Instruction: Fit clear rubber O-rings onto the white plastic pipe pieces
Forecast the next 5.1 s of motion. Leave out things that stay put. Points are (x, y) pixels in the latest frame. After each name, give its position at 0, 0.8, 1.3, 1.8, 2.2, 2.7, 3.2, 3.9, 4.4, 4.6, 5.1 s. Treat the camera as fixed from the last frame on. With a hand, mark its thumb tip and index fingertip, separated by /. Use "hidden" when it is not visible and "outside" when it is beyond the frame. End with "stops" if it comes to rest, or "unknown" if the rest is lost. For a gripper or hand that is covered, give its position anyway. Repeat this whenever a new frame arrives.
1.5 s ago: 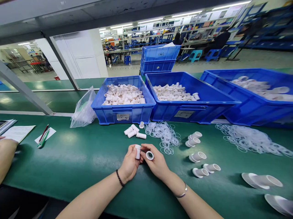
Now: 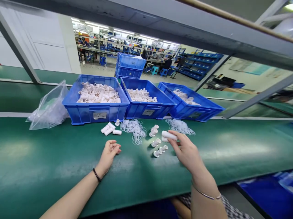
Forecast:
white plastic pipe piece: (168, 135) (165, 150) (167, 147) stops
white plastic pipe piece: (166, 139) hidden hidden (161, 151) stops
bunch of white plastic pipe pieces: (108, 128) (108, 128) (108, 128) (107, 131) (107, 137) (106, 135) (110, 140) (110, 140) (110, 141) stops
white plastic pipe piece: (117, 132) (117, 132) (117, 132) (116, 137) (132, 130) (133, 129) (123, 137) (124, 136) (124, 136) (123, 136) hidden
left hand: (119, 145)/(116, 143) (121, 146)/(118, 144) (116, 143)/(114, 139) (109, 137)/(112, 132) (108, 138)/(110, 133) (112, 136)/(110, 132) (116, 142)/(113, 139) (116, 138)/(114, 137) (116, 139)/(114, 136) (116, 139)/(114, 137) (118, 142)/(115, 138)
right hand: (168, 138)/(166, 132) (167, 150)/(164, 147) (133, 141)/(130, 135) (118, 139)/(114, 133) (128, 131)/(129, 128) (129, 127)/(129, 126) (117, 137)/(118, 135) (117, 136)/(118, 135) (118, 137)/(119, 132) (119, 136)/(119, 130) (129, 128)/(128, 127)

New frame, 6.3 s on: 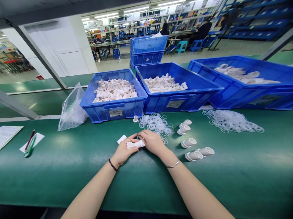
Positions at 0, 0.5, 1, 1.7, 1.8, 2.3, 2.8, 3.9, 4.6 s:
bunch of white plastic pipe pieces: (134, 145) (132, 142) (130, 140) (131, 140) (131, 140) (131, 142) (133, 141) (133, 143) (128, 142)
white plastic pipe piece: hidden hidden hidden (146, 138) (146, 138) (145, 139) (144, 140) (143, 144) (140, 143)
clear rubber O-ring: hidden (144, 133) (139, 137) (138, 137) (139, 137) hidden hidden hidden hidden
left hand: (139, 148)/(139, 143) (138, 144)/(135, 140) (135, 139)/(130, 136) (137, 143)/(133, 135) (137, 143)/(133, 134) (135, 143)/(133, 141) (135, 141)/(134, 140) (134, 141)/(133, 137) (136, 146)/(132, 141)
right hand: (141, 135)/(140, 137) (146, 132)/(144, 131) (139, 137)/(139, 138) (140, 134)/(139, 136) (140, 135)/(139, 136) (138, 138)/(136, 139) (138, 137)/(137, 140) (140, 132)/(134, 135) (132, 147)/(129, 134)

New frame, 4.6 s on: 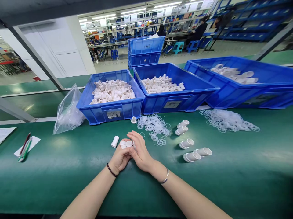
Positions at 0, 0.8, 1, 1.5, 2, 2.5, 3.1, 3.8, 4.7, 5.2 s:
white plastic pipe piece: (138, 144) (134, 142) (132, 141) (131, 143) (134, 147) (130, 143) (131, 144) (131, 143) (133, 144) (135, 146)
clear rubber O-ring: hidden (139, 133) (137, 141) (132, 143) hidden hidden hidden hidden hidden hidden
left hand: (134, 148)/(129, 142) (134, 148)/(130, 143) (133, 145)/(129, 142) (134, 145)/(127, 143) (136, 150)/(128, 145) (128, 143)/(123, 141) (131, 144)/(125, 142) (130, 145)/(129, 141) (135, 150)/(130, 143) (140, 153)/(133, 144)
right hand: (130, 149)/(127, 136) (143, 133)/(142, 135) (139, 137)/(139, 139) (135, 140)/(134, 143) (135, 139)/(135, 142) (132, 142)/(131, 140) (134, 141)/(130, 140) (134, 142)/(130, 139) (139, 125)/(140, 121) (137, 145)/(129, 142)

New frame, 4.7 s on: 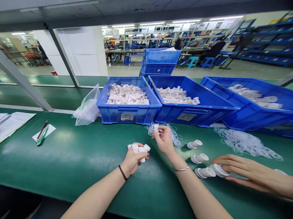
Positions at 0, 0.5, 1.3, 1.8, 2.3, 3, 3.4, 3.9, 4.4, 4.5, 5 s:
white plastic pipe piece: (146, 148) (148, 151) (147, 145) (145, 146) (144, 148) (146, 150) (150, 153) (143, 146) stops
left hand: (149, 154)/(143, 147) (153, 159)/(146, 149) (147, 150)/(142, 144) (147, 151)/(143, 144) (146, 151)/(141, 146) (147, 153)/(143, 149) (149, 157)/(147, 152) (142, 145)/(138, 144) (142, 145)/(140, 143) (143, 146)/(141, 144) (145, 147)/(140, 143)
right hand: (154, 132)/(154, 127) (151, 150)/(144, 145) (153, 143)/(151, 145) (155, 142)/(154, 145) (149, 146)/(148, 148) (149, 146)/(149, 148) (150, 147)/(150, 149) (146, 147)/(143, 144) (144, 148)/(141, 144) (144, 147)/(142, 144) (147, 148)/(144, 146)

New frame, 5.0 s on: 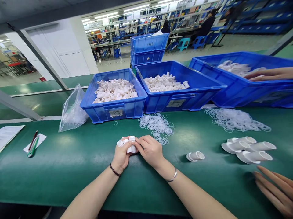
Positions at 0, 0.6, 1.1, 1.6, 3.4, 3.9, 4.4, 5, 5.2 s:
bunch of white plastic pipe pieces: (124, 143) (125, 144) (127, 145) (123, 143) hidden hidden (120, 138) (121, 139) (123, 140)
white plastic pipe piece: (132, 143) (133, 143) (136, 145) (133, 138) hidden hidden (126, 137) (130, 137) (131, 139)

